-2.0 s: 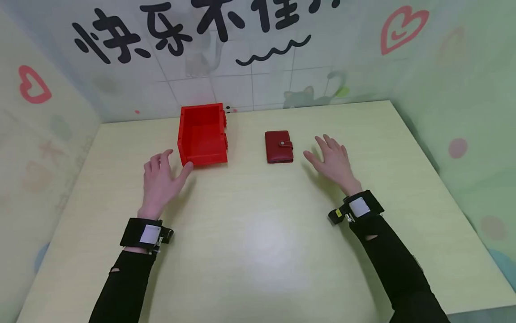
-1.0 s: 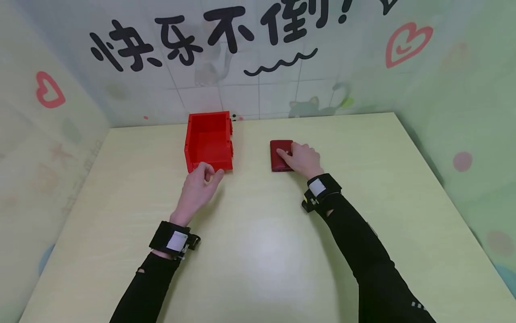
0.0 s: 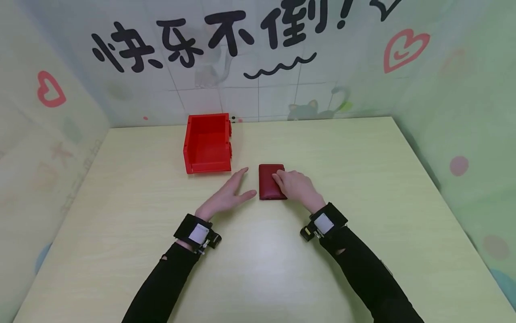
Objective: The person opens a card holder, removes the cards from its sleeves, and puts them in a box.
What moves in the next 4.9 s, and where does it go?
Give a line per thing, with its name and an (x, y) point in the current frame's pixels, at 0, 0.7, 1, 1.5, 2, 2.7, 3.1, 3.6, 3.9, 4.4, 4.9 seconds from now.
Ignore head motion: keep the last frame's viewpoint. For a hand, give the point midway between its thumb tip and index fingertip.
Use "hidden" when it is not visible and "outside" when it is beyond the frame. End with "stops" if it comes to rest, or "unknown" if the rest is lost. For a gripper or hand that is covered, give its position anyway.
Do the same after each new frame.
dark red card holder: (272, 182) (271, 190) (271, 191) (273, 192) (278, 193) (278, 194) (282, 193) (277, 195) (275, 195) (265, 195) (264, 197)
left hand: (249, 179) (264, 182) (265, 185) (266, 186) (270, 188) (274, 188) (282, 191) (276, 188) (263, 182) (245, 183) (243, 185)
right hand: (273, 181) (275, 189) (277, 190) (287, 188) (302, 188) (286, 183) (287, 186) (286, 188) (282, 185) (278, 186) (278, 187)

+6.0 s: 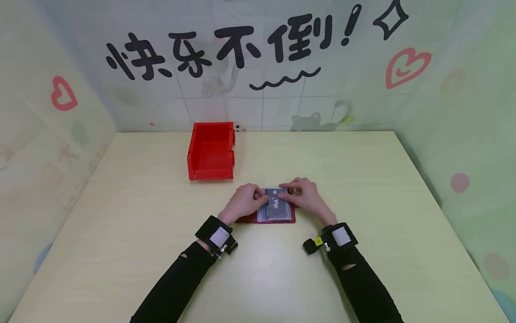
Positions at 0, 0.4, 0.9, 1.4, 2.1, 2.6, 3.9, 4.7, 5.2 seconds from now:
black VIP card: (277, 204) (276, 204) (274, 204) (269, 203) (255, 200) (237, 181) (219, 154) (222, 159) (224, 160)
left hand: (263, 195) (262, 194) (260, 196) (260, 198) (250, 191) (231, 173) (215, 150) (221, 164) (221, 168)

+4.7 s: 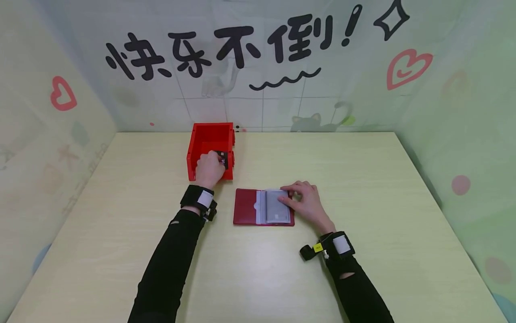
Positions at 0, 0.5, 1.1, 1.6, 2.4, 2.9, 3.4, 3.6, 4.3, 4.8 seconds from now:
left hand: (220, 164) (221, 168) (239, 178) (252, 201) (247, 193) (246, 195) (244, 192) (244, 191) (263, 194) (263, 194)
right hand: (276, 194) (276, 193) (275, 193) (276, 193) (263, 192) (263, 198) (273, 196) stops

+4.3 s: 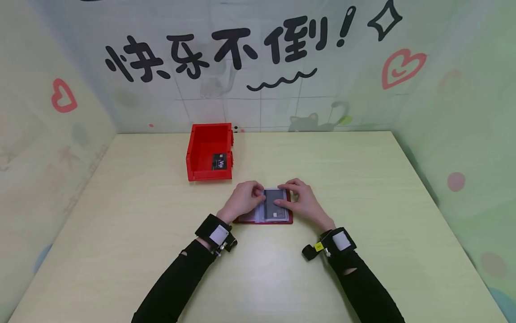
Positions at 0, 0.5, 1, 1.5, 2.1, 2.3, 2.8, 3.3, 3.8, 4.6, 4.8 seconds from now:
black chip card: (275, 205) (275, 204) (274, 204) (271, 205) (268, 204) (269, 204) (262, 203) (250, 198) (231, 175) (213, 154) (214, 155)
left hand: (262, 193) (261, 193) (261, 196) (257, 197) (258, 199) (258, 201) (254, 197) (245, 187) (224, 167) (206, 150) (207, 149)

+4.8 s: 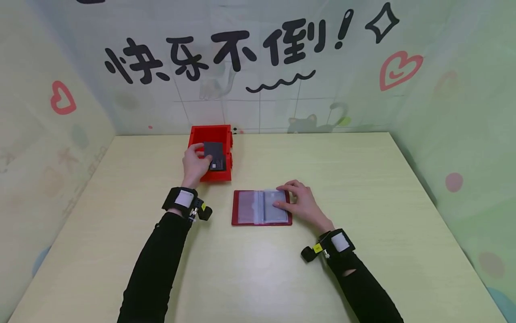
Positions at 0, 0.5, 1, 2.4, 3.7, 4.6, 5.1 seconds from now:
left hand: (206, 151) (213, 155) (215, 162) (248, 196) (241, 193) (244, 191) (256, 194)
right hand: (272, 196) (272, 196) (272, 196) (272, 196) (257, 197) (271, 197) (272, 197)

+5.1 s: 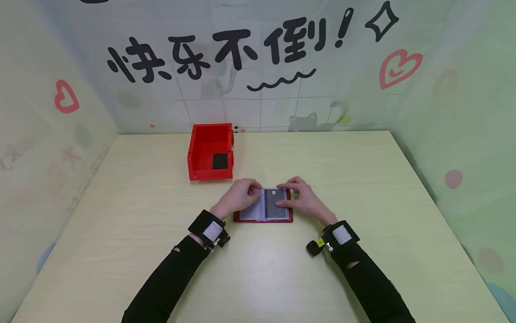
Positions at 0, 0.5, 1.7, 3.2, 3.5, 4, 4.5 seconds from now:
black chip card: (275, 204) (275, 204) (274, 203) (270, 203) (265, 202) (255, 199) (234, 178)
left hand: (257, 191) (262, 191) (262, 193) (261, 193) (258, 192) (250, 187) (228, 167)

